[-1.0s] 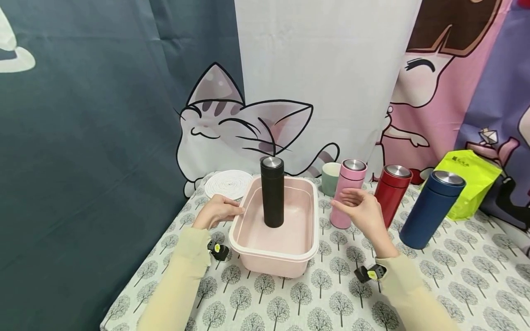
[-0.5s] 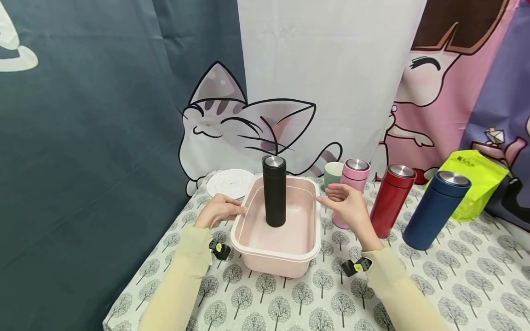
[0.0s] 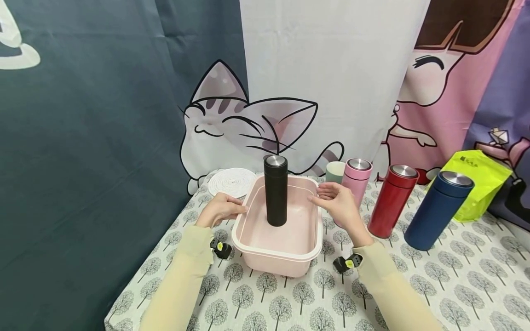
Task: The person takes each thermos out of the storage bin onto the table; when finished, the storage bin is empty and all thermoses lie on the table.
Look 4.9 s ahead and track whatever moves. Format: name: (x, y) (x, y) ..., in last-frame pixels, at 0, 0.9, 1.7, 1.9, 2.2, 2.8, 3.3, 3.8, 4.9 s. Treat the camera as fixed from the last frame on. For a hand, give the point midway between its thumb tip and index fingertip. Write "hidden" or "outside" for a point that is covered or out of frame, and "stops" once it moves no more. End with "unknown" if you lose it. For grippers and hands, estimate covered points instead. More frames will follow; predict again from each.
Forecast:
black thermos: (277, 190) (277, 190) (277, 190) (277, 190) (276, 191) (276, 190) (278, 192) (283, 189) (312, 177)
right hand: (314, 192) (301, 192) (288, 191) (284, 192) (279, 190) (276, 189) (278, 188) (284, 184) (315, 178)

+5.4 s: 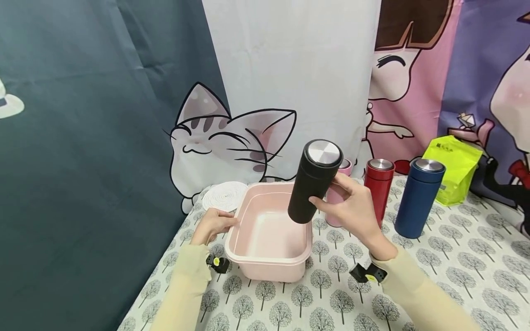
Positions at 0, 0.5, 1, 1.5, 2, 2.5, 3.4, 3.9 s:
black thermos: (313, 181) (337, 181) (351, 190) (367, 197) (384, 204) (405, 211) (444, 214) (461, 206)
right hand: (315, 187) (339, 190) (353, 196) (371, 202) (388, 205) (410, 211) (454, 212) (465, 205)

